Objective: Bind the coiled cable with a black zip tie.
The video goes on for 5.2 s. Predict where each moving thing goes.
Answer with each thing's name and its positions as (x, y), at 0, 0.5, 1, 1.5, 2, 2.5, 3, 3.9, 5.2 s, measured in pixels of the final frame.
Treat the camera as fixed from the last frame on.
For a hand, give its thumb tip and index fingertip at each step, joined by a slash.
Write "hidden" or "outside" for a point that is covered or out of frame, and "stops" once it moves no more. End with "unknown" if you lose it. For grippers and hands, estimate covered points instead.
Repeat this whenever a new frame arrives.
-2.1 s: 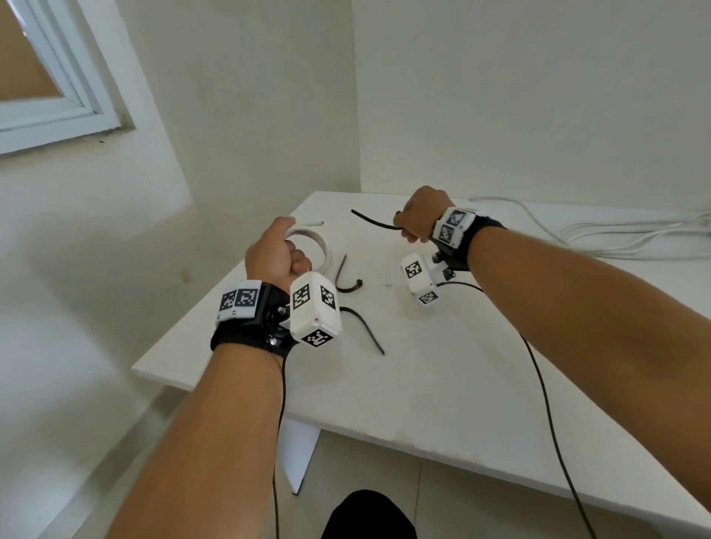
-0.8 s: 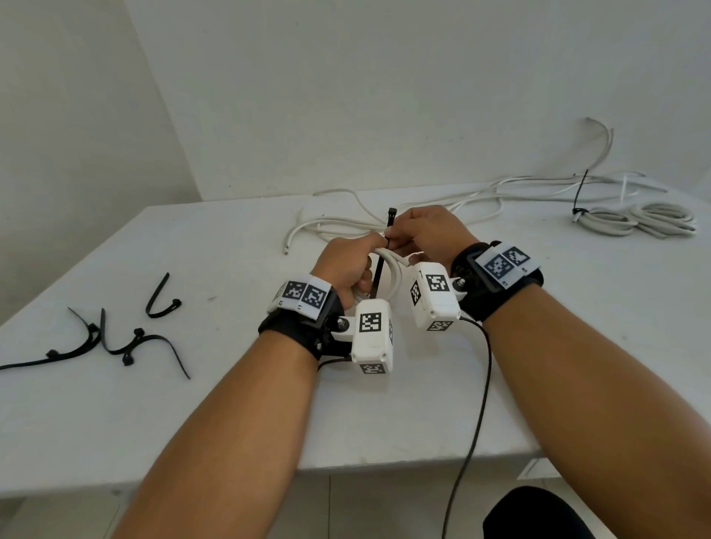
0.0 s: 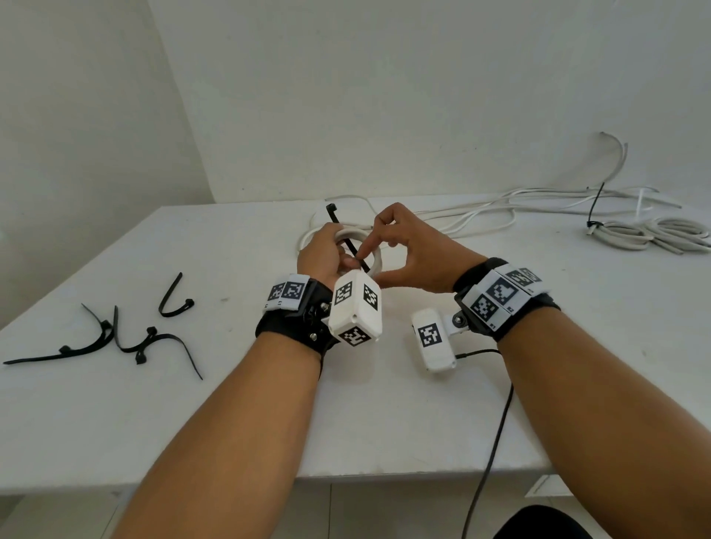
white coiled cable: (359, 249) (366, 250) (359, 256) (373, 266) (382, 271) (377, 269) (370, 268) (369, 275) (394, 270)
black zip tie: (348, 239) (360, 238) (350, 223) (376, 234) (392, 239) (386, 232) (372, 245) (383, 250) (401, 227)
left hand: (347, 234)/(358, 240) (356, 224)/(354, 240) (350, 229)/(354, 232) (366, 227)/(363, 242) (389, 227)/(388, 230) (369, 233)/(366, 239) (361, 234)/(357, 240) (373, 234)/(373, 237) (386, 231)/(394, 239)
right hand: (365, 287)/(359, 257) (370, 253)/(379, 268) (375, 235)/(393, 251) (380, 219)/(376, 214) (394, 215)/(386, 226) (395, 199)/(418, 202) (375, 229)/(379, 227) (383, 235)/(385, 247) (412, 198)/(412, 215)

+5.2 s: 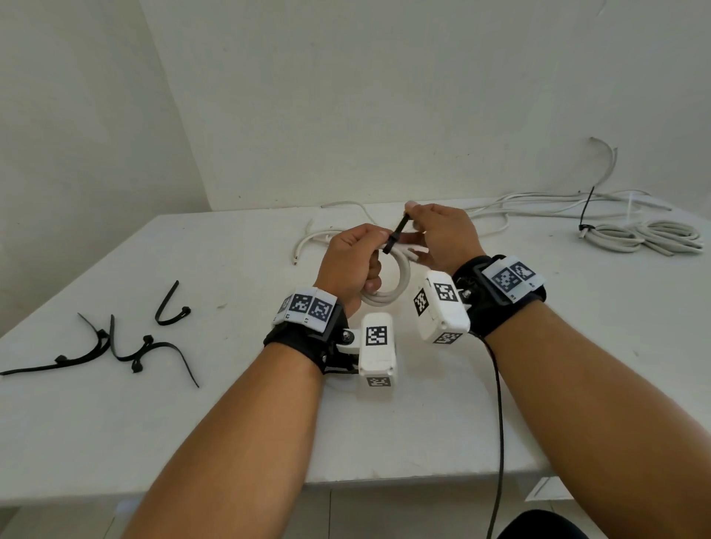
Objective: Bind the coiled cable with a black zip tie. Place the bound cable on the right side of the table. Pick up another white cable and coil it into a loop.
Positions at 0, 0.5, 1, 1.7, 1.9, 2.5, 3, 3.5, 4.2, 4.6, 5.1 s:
white coiled cable: (389, 276) (400, 278) (382, 264) hidden hidden hidden outside stops
black zip tie: (396, 233) (408, 222) (383, 216) (671, 237) (700, 251) (686, 250) stops
white cable: hidden hidden hidden hidden hidden hidden hidden (424, 219) (404, 228) (385, 209) (384, 201)
left hand: (381, 237)/(389, 245) (409, 251)/(397, 246) (385, 234)/(384, 228) (441, 325)/(408, 270) (439, 327)/(407, 271) (439, 329)/(407, 272) (399, 278)/(390, 273) (311, 245)/(307, 245) (327, 193)/(332, 196) (364, 212)/(351, 234) (336, 197)/(319, 228)
right hand: (406, 205)/(406, 221) (401, 215)/(403, 230) (393, 225)/(388, 246) (683, 260)/(708, 259) outside (703, 263)/(710, 262) (428, 267)/(466, 272) (408, 289)/(468, 260) (406, 290)/(464, 279) (387, 217)/(383, 177) (417, 208)/(406, 215)

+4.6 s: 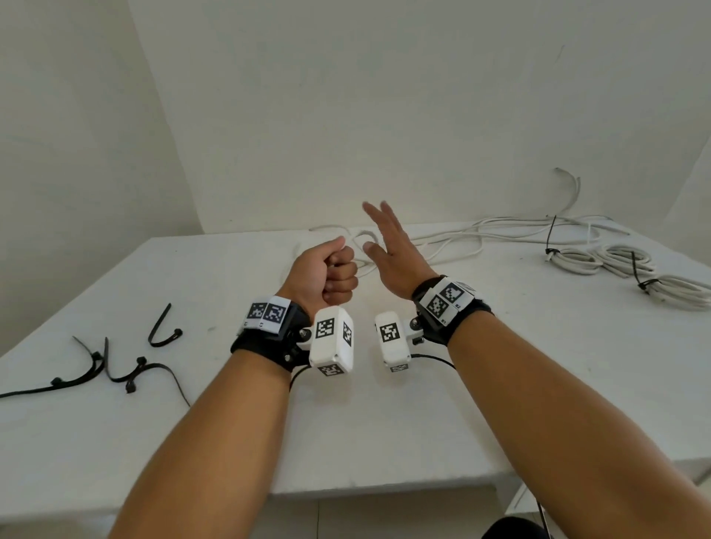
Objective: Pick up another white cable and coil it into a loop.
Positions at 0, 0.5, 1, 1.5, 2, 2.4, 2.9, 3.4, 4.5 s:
white cable: (364, 238) (363, 230) (340, 279) (358, 277) (364, 249) (336, 263) (337, 292) (352, 281) (330, 258)
left hand: (344, 241)/(332, 263) (319, 229)/(302, 258) (305, 229)/(314, 244) (336, 256)/(341, 282) (345, 244)/(330, 276) (293, 218)/(306, 239) (333, 243)/(333, 266) (347, 251)/(345, 294) (323, 229)/(332, 253)
right hand: (366, 245)/(362, 209) (393, 238)/(383, 245) (340, 277)/(346, 292) (352, 280)/(350, 282) (379, 247)/(383, 250) (354, 274)/(349, 287) (341, 298)/(337, 305) (345, 283)/(347, 281) (345, 280)/(369, 304)

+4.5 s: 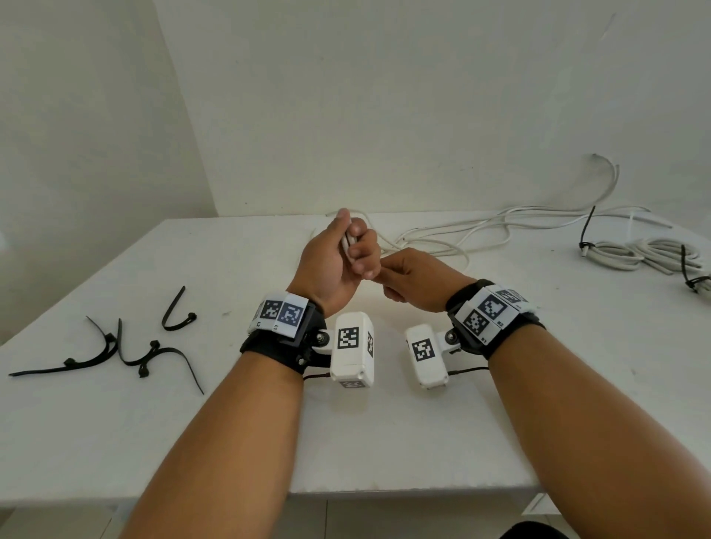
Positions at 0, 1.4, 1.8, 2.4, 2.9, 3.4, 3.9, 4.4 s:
white cable: (351, 243) (380, 243) (353, 221) (331, 238) (377, 265) (383, 264) (375, 264) (363, 268)
left hand: (347, 211)/(357, 237) (367, 219)/(352, 263) (327, 193)/(324, 239) (333, 208)/(346, 243) (381, 243)/(370, 287) (385, 230)/(375, 279) (367, 214)/(372, 269) (353, 221)/(348, 257)
right hand: (368, 267)/(393, 293) (406, 227)/(393, 230) (420, 219)/(413, 222) (376, 287)/(352, 288) (385, 262)/(375, 265) (385, 236)/(377, 233) (389, 236)/(372, 227) (371, 253)/(361, 243)

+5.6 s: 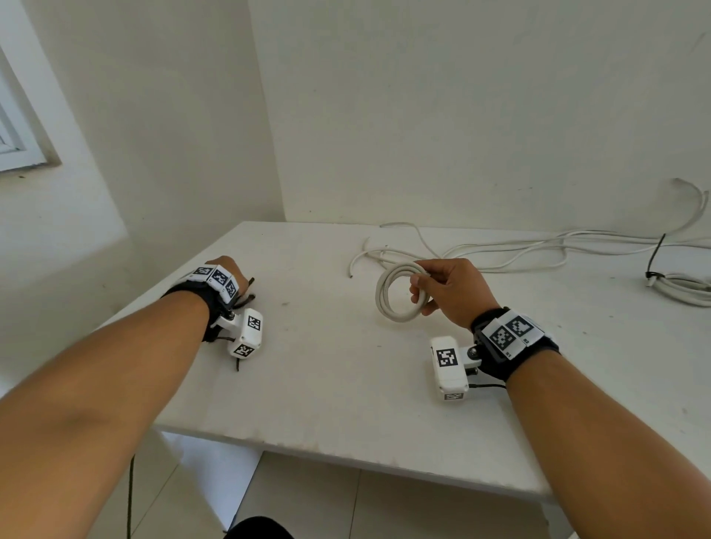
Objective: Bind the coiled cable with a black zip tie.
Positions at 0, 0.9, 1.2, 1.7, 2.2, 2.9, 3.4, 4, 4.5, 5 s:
white cable: (402, 292) (427, 269) (420, 276) (433, 245) (423, 266) (414, 276) (417, 273) (422, 292) (423, 304) (423, 309)
black zip tie: (247, 291) (412, 272) (407, 273) (405, 242) (411, 229) (398, 257) (394, 261) (404, 269) (420, 269) (420, 271)
left hand: (241, 282)/(241, 286) (398, 276)/(397, 270) (393, 278)/(397, 272) (375, 239)/(395, 243) (423, 246)/(435, 253) (409, 256)/(421, 258) (408, 260)/(419, 269) (420, 263)/(428, 275) (424, 260)/(429, 279) (428, 270)/(436, 282)
right hand: (414, 275)/(406, 273) (443, 258)/(432, 260) (434, 264)/(423, 263) (451, 240)/(439, 240) (438, 252)/(427, 247) (433, 256)/(421, 250) (399, 305)/(404, 284) (424, 265)/(419, 266) (441, 248)/(438, 256) (442, 249)/(436, 260)

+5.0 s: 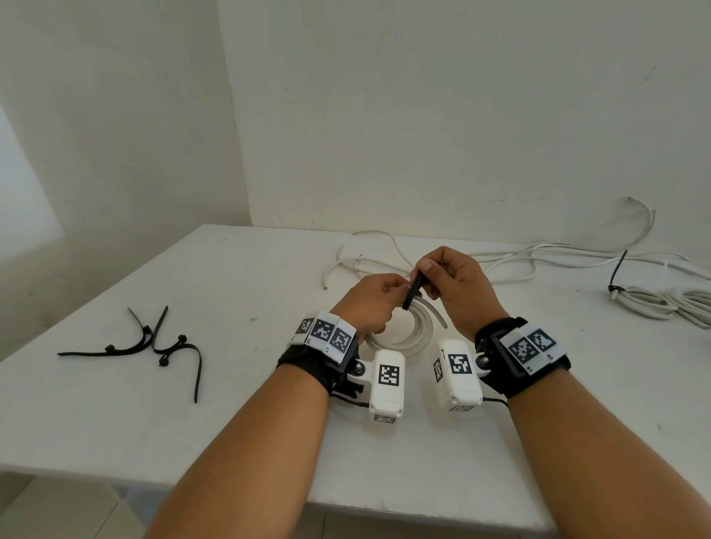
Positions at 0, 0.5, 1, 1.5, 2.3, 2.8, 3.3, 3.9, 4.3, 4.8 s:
white cable: (404, 326) (395, 318) (395, 317) (390, 317) (394, 318) (403, 320) (411, 315) (420, 318) stops
black zip tie: (412, 291) (402, 290) (404, 292) (398, 294) (403, 297) (411, 291) (417, 277) (432, 273) (442, 266) (440, 267)
left hand: (410, 284)/(418, 296) (389, 280)/(396, 276) (395, 273)/(396, 275) (387, 277)/(386, 283) (400, 272)/(398, 279) (413, 276)/(416, 281) (405, 270)/(417, 283) (429, 284)/(427, 290) (439, 291)/(436, 293) (430, 285)/(430, 293)
right hand: (425, 263)/(419, 274) (416, 263)/(418, 264) (407, 276)/(403, 277) (402, 275)/(402, 278) (403, 270)/(412, 271) (418, 262)/(415, 277) (431, 253)/(423, 273) (437, 258)/(428, 281) (434, 263)/(430, 280) (434, 266)/(427, 283)

